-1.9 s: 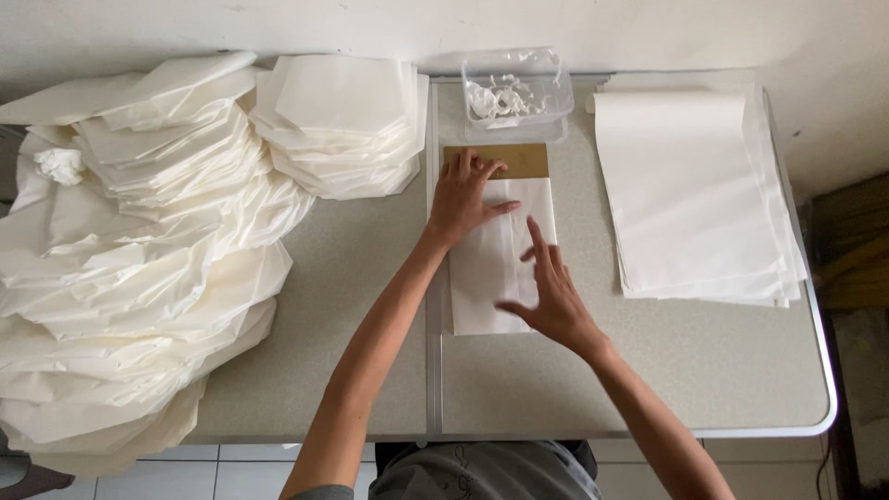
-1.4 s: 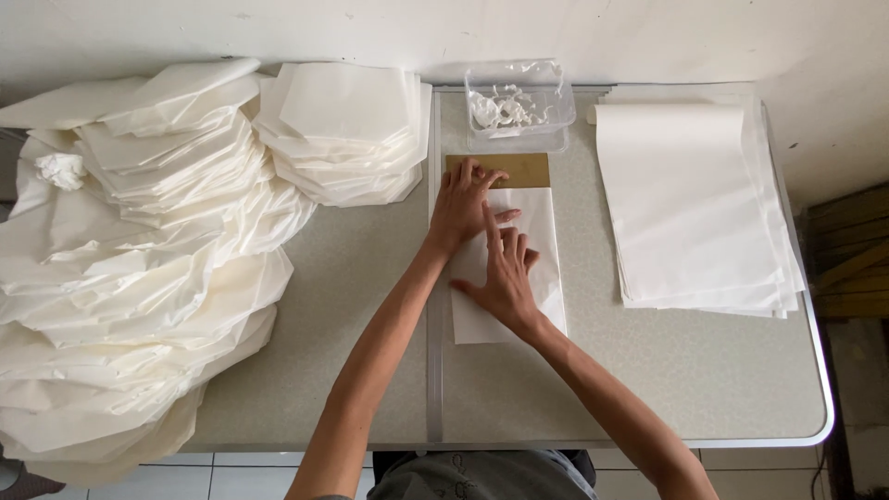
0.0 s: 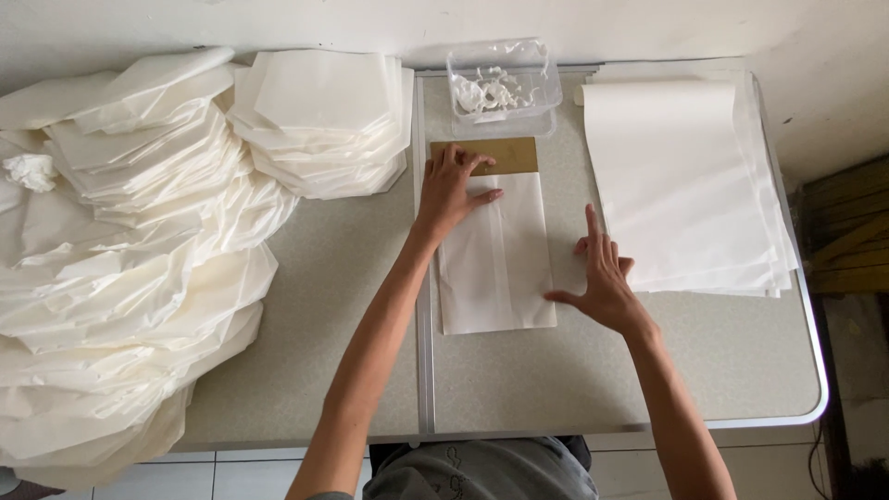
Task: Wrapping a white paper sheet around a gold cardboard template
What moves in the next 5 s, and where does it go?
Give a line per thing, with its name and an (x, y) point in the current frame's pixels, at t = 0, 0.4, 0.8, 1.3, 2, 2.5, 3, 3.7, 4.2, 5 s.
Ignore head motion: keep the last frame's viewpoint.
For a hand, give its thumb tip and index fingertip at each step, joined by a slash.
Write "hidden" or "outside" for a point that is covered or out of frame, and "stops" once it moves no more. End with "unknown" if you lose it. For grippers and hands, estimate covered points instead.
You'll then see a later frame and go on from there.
left hand: (497, 196)/(490, 163) (505, 199)/(511, 182) (501, 209)/(514, 184) (509, 197)/(517, 183) (445, 205)/(445, 176) stops
right hand: (540, 303)/(588, 210) (551, 320)/(574, 227) (487, 213)/(517, 164) (490, 256)/(501, 213) (442, 245)/(474, 169) (429, 296)/(449, 228) (445, 279)/(453, 227) (472, 223)/(501, 171) (479, 219)/(508, 173) (477, 226)/(505, 173)

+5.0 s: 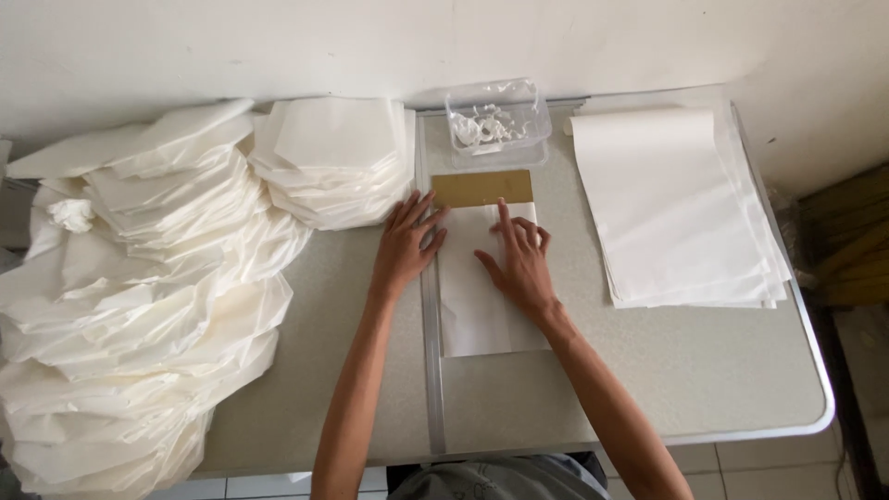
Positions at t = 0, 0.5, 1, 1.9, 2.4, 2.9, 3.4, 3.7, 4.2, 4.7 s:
left hand: (446, 230)/(452, 207) (444, 231)/(449, 208) (445, 232)/(450, 209) (443, 233)/(449, 210) (465, 304)/(468, 298) (453, 319)/(465, 306) (488, 359)/(463, 313) (503, 353)/(458, 316) (485, 334)/(461, 296) (463, 296)/(458, 296)
right hand: (477, 253)/(501, 203) (476, 253)/(503, 201) (474, 252)/(502, 199) (536, 284)/(545, 227) (535, 331)/(515, 268) (541, 318)/(509, 269) (515, 370)/(511, 284) (527, 351)/(514, 283) (514, 308)/(509, 230) (517, 307)/(538, 227)

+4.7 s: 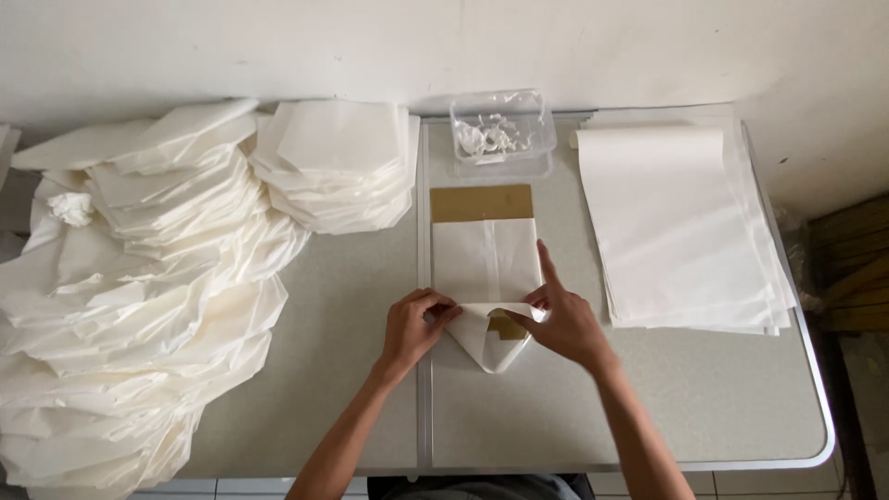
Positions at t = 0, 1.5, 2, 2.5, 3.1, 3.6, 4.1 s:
white paper sheet folded into a sleeve: (488, 286) (487, 284) (487, 283) (486, 279) (478, 285) (476, 284) (470, 282)
gold cardboard template: (482, 203) (482, 203) (482, 203) (490, 199) (479, 201) (477, 199) (464, 196)
left hand: (460, 307)/(455, 306) (461, 301)/(453, 303) (465, 304)/(463, 295) (497, 288)/(497, 290) (440, 306)/(445, 292) (437, 303)/(442, 298) (437, 303)/(438, 304)
right hand: (513, 322)/(539, 242) (486, 286)/(500, 212) (528, 320)/(516, 271) (521, 319)/(515, 282) (518, 314)/(517, 270) (502, 305)/(511, 261) (482, 283)/(490, 240)

